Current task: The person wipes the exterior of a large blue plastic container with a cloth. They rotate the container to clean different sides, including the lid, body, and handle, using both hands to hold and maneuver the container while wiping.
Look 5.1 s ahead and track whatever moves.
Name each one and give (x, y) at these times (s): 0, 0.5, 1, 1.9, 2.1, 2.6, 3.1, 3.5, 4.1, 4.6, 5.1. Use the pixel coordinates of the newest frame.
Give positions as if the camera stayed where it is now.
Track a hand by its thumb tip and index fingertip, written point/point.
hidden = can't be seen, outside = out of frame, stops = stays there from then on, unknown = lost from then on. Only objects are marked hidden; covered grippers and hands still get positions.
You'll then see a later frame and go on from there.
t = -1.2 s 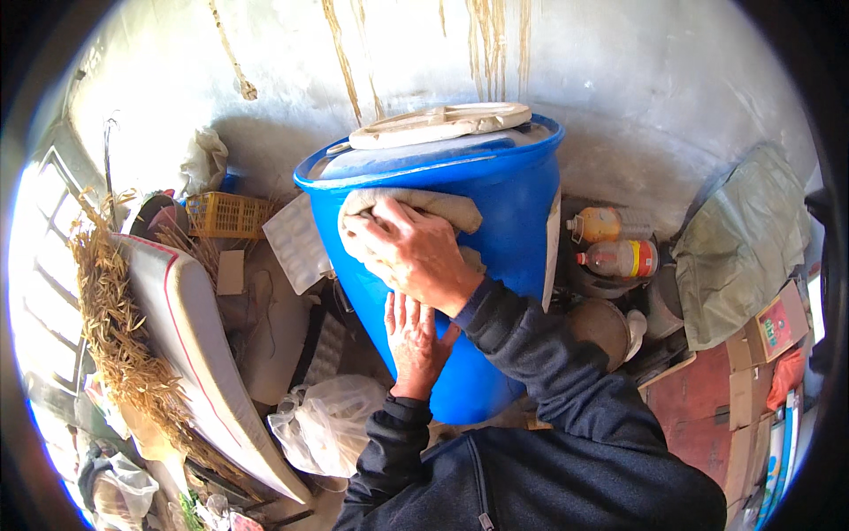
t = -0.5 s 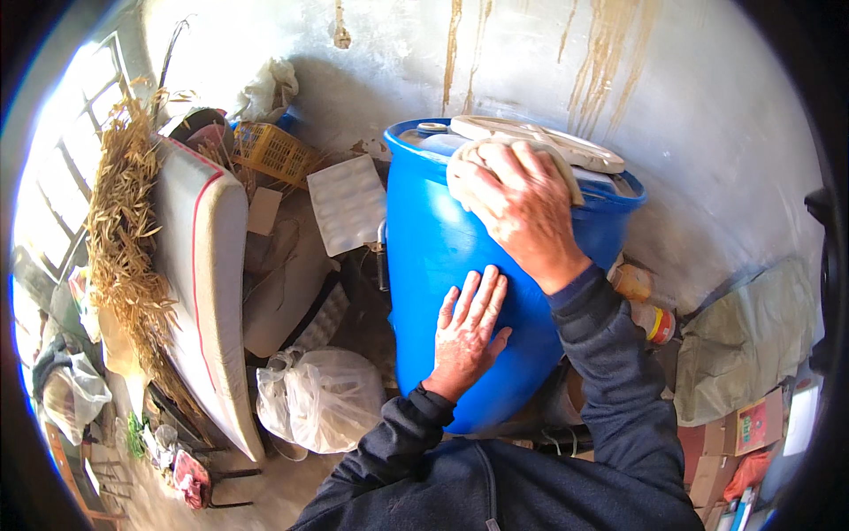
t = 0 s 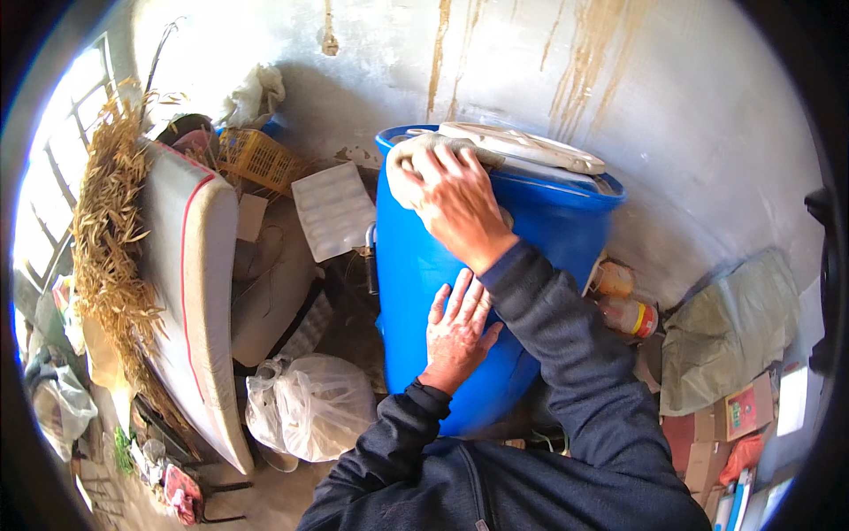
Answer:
beige wiping cloth: (431, 159) (562, 300) (526, 344) (559, 318) (553, 340) (516, 398) (526, 368) (525, 373) (498, 419) (456, 437) (473, 434)
left hand: (496, 327)/(489, 286) (490, 326)/(485, 273) (481, 326)/(482, 278) (448, 329)/(449, 315) (475, 303)/(477, 272) (500, 297)/(492, 245) (502, 301)/(489, 237) (493, 288)/(455, 221) (496, 298)/(478, 233) (488, 297)/(491, 237) (466, 326)/(483, 283)
right hand: (414, 193)/(406, 171) (534, 319)/(554, 300) (510, 356)/(530, 334) (543, 346)/(556, 328) (547, 345)/(559, 337) (519, 391)/(523, 387) (523, 375)/(525, 368) (526, 380)/(523, 374) (501, 414)/(500, 409) (473, 430)/(468, 428) (478, 429)/(481, 426)

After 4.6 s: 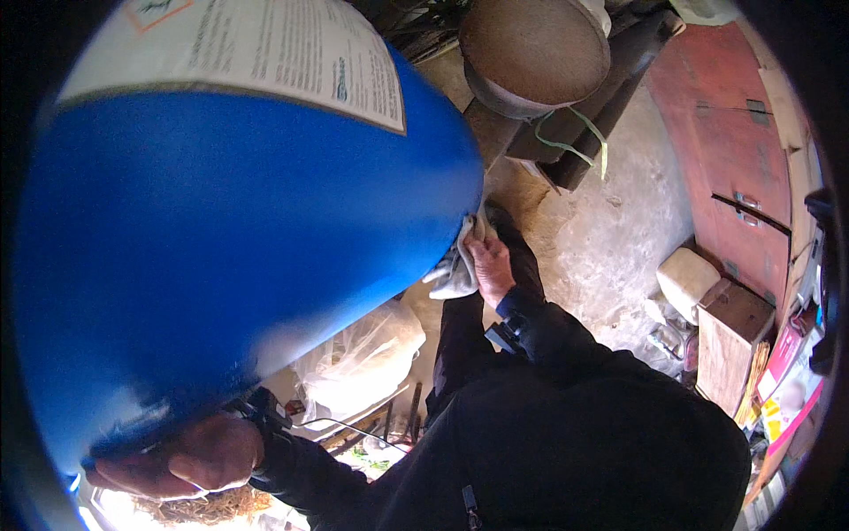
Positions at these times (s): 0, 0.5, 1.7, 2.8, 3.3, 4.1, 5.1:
beige wiping cloth: (459, 260) (477, 218) (450, 126) (386, 317) (438, 249) (351, 335) (420, 277)
left hand: (171, 471)/(91, 448) (224, 486)/(150, 438) (442, 301)/(458, 283) (436, 348)/(447, 325) (443, 345)/(455, 322) (364, 331)/(355, 324) (459, 324)/(437, 274)
right hand: (467, 234)/(461, 230) (476, 210)/(476, 198) (455, 159)/(462, 126) (407, 297)/(387, 308) (438, 283)/(425, 285) (478, 287)/(462, 270) (464, 279)/(438, 208)

